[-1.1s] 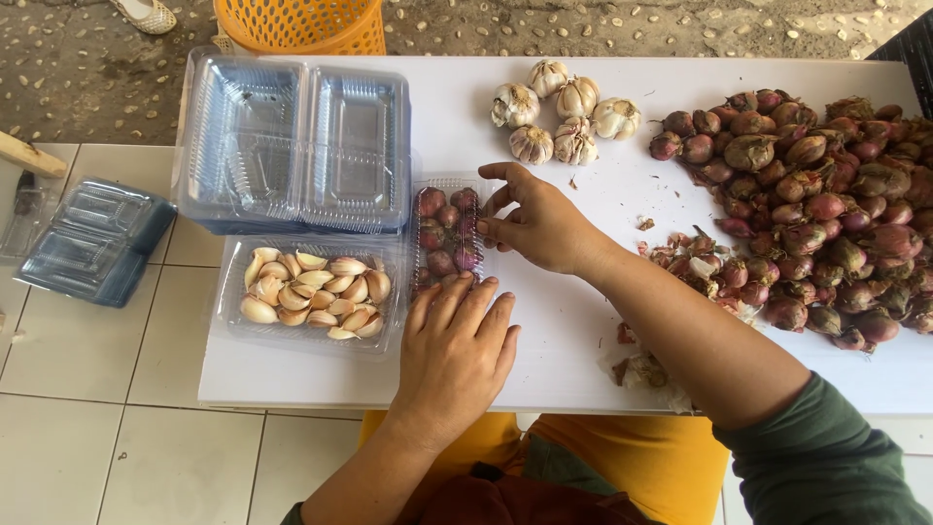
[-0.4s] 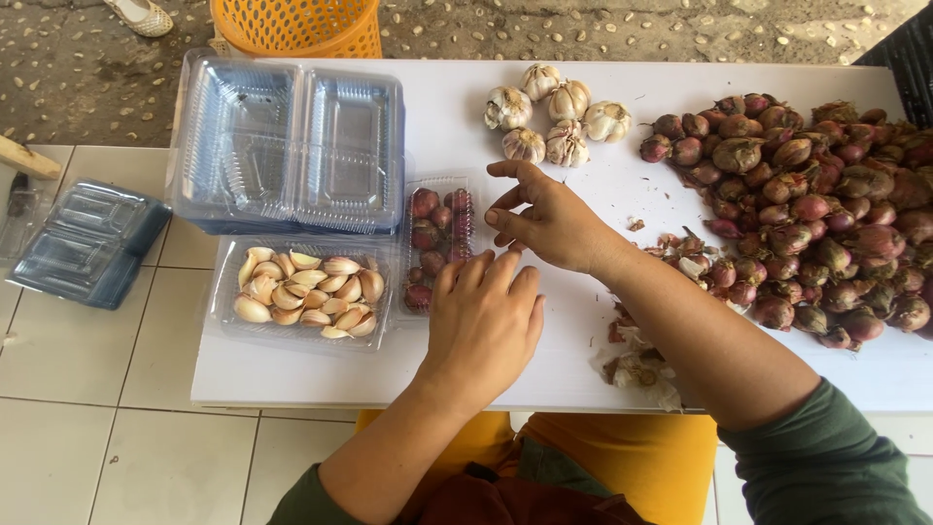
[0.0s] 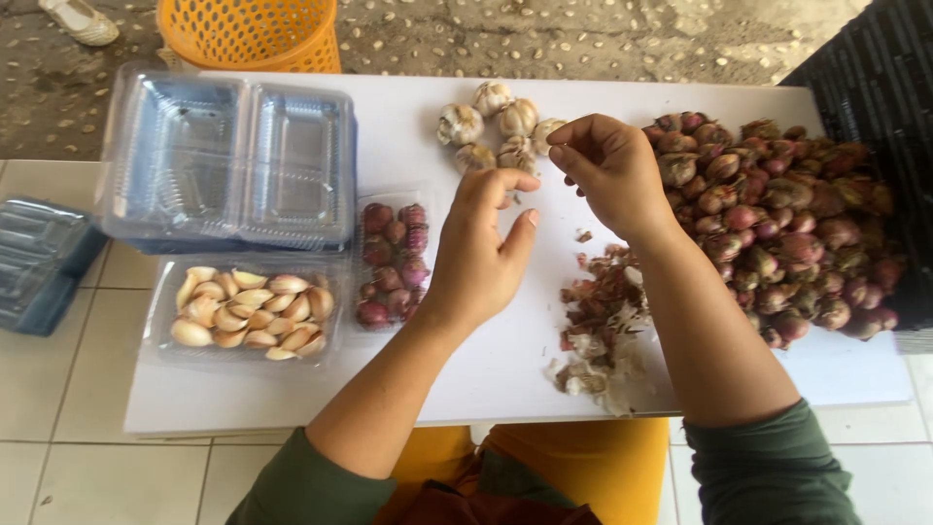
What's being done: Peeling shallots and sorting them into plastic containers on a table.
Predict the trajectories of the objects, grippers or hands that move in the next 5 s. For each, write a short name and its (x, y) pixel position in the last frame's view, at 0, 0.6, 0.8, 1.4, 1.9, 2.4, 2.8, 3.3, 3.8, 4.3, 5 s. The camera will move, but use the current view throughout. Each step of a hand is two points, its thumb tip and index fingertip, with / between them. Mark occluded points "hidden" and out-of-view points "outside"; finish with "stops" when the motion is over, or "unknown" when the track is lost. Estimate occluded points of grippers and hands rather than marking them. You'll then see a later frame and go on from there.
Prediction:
white garlic bulb: (548, 137) (549, 140) (561, 162) (567, 171) stops
pile of shallot and garlic peels: (604, 328) (604, 328) (604, 328) (623, 290) (625, 298) (621, 249) (613, 239) (643, 257) (638, 276) (638, 276) (660, 269)
left hand: (528, 211)/(528, 188) (512, 188)/(505, 178) (527, 206)/(519, 177) (523, 180)/(522, 167) (533, 186)/(535, 176) (541, 189)/(547, 183) (541, 191)/(547, 186) (542, 192)/(551, 191) (543, 190)/(552, 191) (539, 194)/(555, 191) (536, 187)/(547, 188)
right hand: (549, 154)/(549, 143) (554, 170)/(554, 129) (559, 189)/(557, 151) (550, 385)/(526, 374) (601, 290)/(582, 282) (614, 302)/(604, 297) (604, 252)/(603, 233) (601, 275)/(614, 264) (592, 389)/(589, 380) (668, 367)/(650, 370) (582, 266)/(590, 247)

